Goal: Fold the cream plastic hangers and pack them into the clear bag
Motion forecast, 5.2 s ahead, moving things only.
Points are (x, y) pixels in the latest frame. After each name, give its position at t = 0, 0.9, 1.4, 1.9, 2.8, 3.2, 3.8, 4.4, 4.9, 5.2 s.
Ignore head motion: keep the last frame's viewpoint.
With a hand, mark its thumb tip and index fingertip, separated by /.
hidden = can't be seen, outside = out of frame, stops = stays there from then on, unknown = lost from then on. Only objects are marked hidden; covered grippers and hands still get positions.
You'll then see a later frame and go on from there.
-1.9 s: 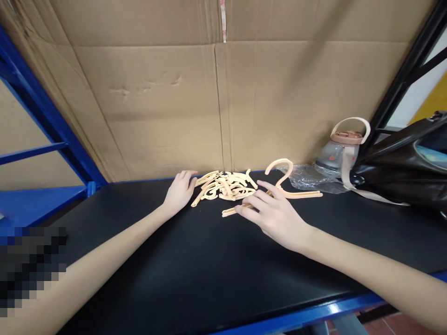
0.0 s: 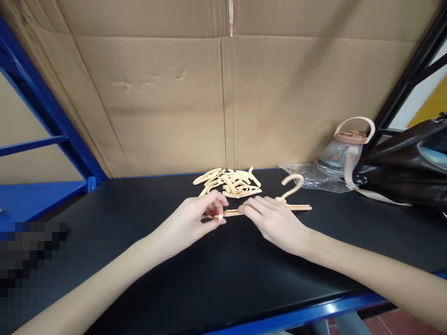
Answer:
cream folding hanger body with hook: (278, 204) (274, 208) (267, 206) (265, 210) (275, 206) (273, 207) (269, 208) (266, 214) stops
cream notched hanger end piece: (212, 217) (214, 221) (215, 238) (214, 246) (206, 241) (208, 245) (208, 257) (211, 266) stops
left hand: (224, 218)/(226, 210) (224, 222)/(236, 216) (226, 236)/(237, 231) (227, 244)/(226, 256) (228, 233)/(217, 245) (230, 234)/(221, 247) (234, 248)/(235, 270) (236, 261)/(241, 279) (233, 262)/(241, 283) (234, 266)/(236, 288)
right hand: (253, 213)/(241, 214) (245, 219)/(246, 223) (242, 225)/(244, 232) (240, 232)/(239, 241) (244, 225)/(245, 231) (244, 230)/(244, 236) (244, 240)/(244, 243) (245, 251)/(244, 256) stops

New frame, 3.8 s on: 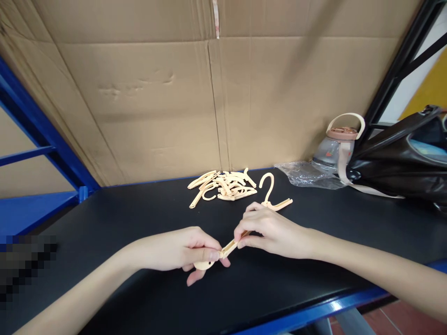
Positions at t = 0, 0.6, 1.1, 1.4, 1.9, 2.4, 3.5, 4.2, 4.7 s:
cream folding hanger body with hook: (263, 209) (260, 216) (258, 217) (259, 216) (261, 216) (267, 219) (264, 210) (275, 196) (276, 204)
cream notched hanger end piece: (201, 264) (205, 273) (203, 275) (204, 276) (211, 262) (212, 245) (199, 264) (211, 253) (204, 223)
left hand: (228, 253)/(230, 275) (230, 266)/(237, 284) (227, 268)/(236, 289) (228, 272)/(231, 294) (225, 261)/(217, 285) (215, 243)/(206, 264) (224, 251)/(228, 273) (226, 241)/(239, 239) (219, 223)/(216, 236)
right hand: (239, 244)/(239, 247) (240, 255)/(239, 260) (238, 260)/(238, 262) (238, 259)/(238, 261) (235, 254)/(239, 256) (235, 242)/(234, 248) (234, 244)/(237, 248) (244, 218)/(247, 222) (241, 223)/(244, 229)

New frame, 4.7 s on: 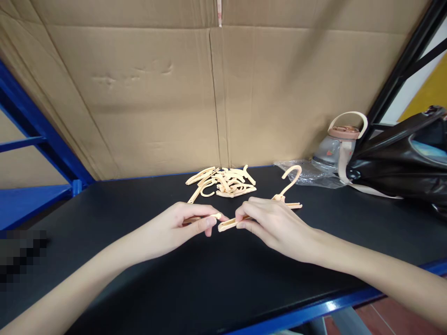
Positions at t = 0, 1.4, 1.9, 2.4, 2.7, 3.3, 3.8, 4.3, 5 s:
cream folding hanger body with hook: (276, 202) (266, 206) (269, 204) (272, 204) (235, 169) (234, 162) (237, 158) (240, 152) (239, 151)
cream notched hanger end piece: (201, 220) (217, 245) (217, 235) hidden hidden hidden (171, 176) (171, 161) (168, 163)
left hand: (217, 221)/(213, 233) (220, 244)/(207, 262) (214, 236)/(212, 245) (220, 224)/(215, 234) (190, 196)/(186, 206) (185, 184)/(185, 187) (208, 209)/(211, 195) (187, 185)/(186, 178) (200, 187)/(199, 179)
right hand: (239, 221)/(242, 227) (239, 233)/(238, 239) (236, 226)/(240, 232) (237, 222)/(234, 218) (246, 213)/(241, 214) (255, 181)/(268, 189) (257, 178)/(271, 186) stops

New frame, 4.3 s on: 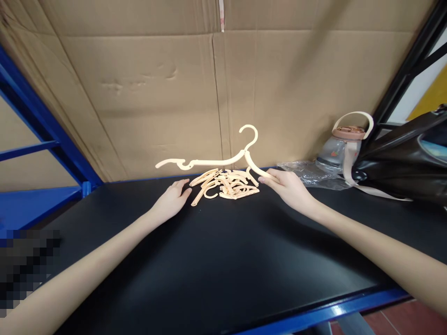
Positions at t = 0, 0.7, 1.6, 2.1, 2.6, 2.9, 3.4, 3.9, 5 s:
cream folding hanger body with hook: (244, 154) (243, 152) (241, 156) (229, 179) (223, 207) (224, 214) (221, 214) (225, 210) (215, 217)
cream notched hanger end piece: (176, 163) (173, 164) (173, 168) (159, 217) (146, 243) (145, 244) (145, 243) (146, 243) (134, 230)
cream notched hanger end piece: hidden (199, 180) (196, 174) (247, 217) (247, 211) (246, 212) (273, 168) (286, 201) (272, 202)
left hand: (192, 186)/(191, 179) (204, 188)/(203, 180) (197, 173)/(196, 179) (237, 217)/(242, 223) (244, 215)/(244, 220) (249, 217)/(246, 231) (263, 218)/(264, 211) (264, 219)/(263, 223) (253, 211)/(257, 212)
right hand: (262, 177)/(273, 187) (261, 177)/(271, 187) (259, 180)/(272, 189) (252, 198)/(262, 206) (248, 216)/(256, 218) (252, 230)/(248, 217) (268, 172)/(265, 180) (277, 185)/(267, 194) (275, 206)/(274, 211)

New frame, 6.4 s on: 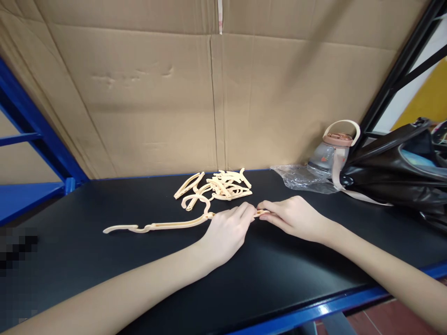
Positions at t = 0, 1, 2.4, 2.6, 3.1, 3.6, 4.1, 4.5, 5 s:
cream folding hanger body with hook: (207, 217) (251, 137) (228, 161) (221, 167) (216, 178) (219, 181) stops
cream notched hanger end piece: (130, 228) (172, 128) (165, 171) (165, 185) (170, 193) (168, 198) (167, 197) (163, 198) (163, 198)
cream notched hanger end piece: (265, 212) (289, 181) (272, 179) (262, 180) (254, 185) (266, 189) stops
pile of cream plastic hanger parts: (217, 186) (222, 187) (223, 235) (222, 239) (218, 238) stops
left hand: (248, 217)/(253, 218) (212, 172)/(204, 170) (233, 205)/(239, 197) (232, 208)/(240, 198) (174, 192)/(178, 183) (166, 198)/(164, 199) (165, 196)/(165, 198) (163, 193)/(163, 194) (174, 214)/(194, 215)
right hand: (262, 217)/(262, 216) (284, 173)/(278, 181) (262, 180)/(263, 180) (255, 182)/(256, 182) (246, 185)/(248, 186) (267, 188)/(265, 188) (268, 187)/(267, 187) (270, 184)/(269, 184) (260, 214)/(272, 219)

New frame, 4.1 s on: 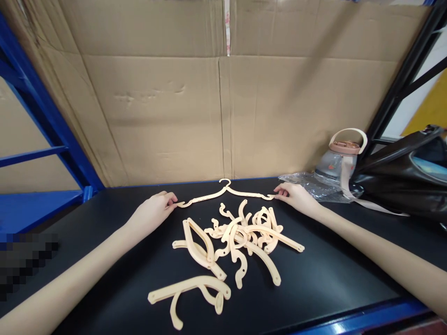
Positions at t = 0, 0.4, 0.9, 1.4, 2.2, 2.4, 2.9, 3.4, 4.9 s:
cream notched hanger end piece: hidden hidden hidden hidden hidden (225, 208) (214, 200) (214, 204) hidden
cream notched hanger end piece: hidden hidden hidden hidden hidden (242, 220) (250, 196) (262, 198) (270, 207)
left hand: (176, 204)/(176, 205) (175, 201)/(174, 201) (186, 221)/(204, 222) (210, 236)/(218, 231) (224, 238)/(234, 231) (224, 230)/(230, 218) (218, 221)/(216, 207) (214, 219)/(212, 206) (217, 220)/(215, 210)
right hand: (275, 195)/(275, 194) (278, 192)/(277, 192) (270, 223)/(282, 228) (269, 213)/(277, 218) (242, 229)/(242, 231) (246, 218)/(245, 223) (252, 204)/(255, 206) (268, 191)/(267, 194) (259, 195)/(257, 199)

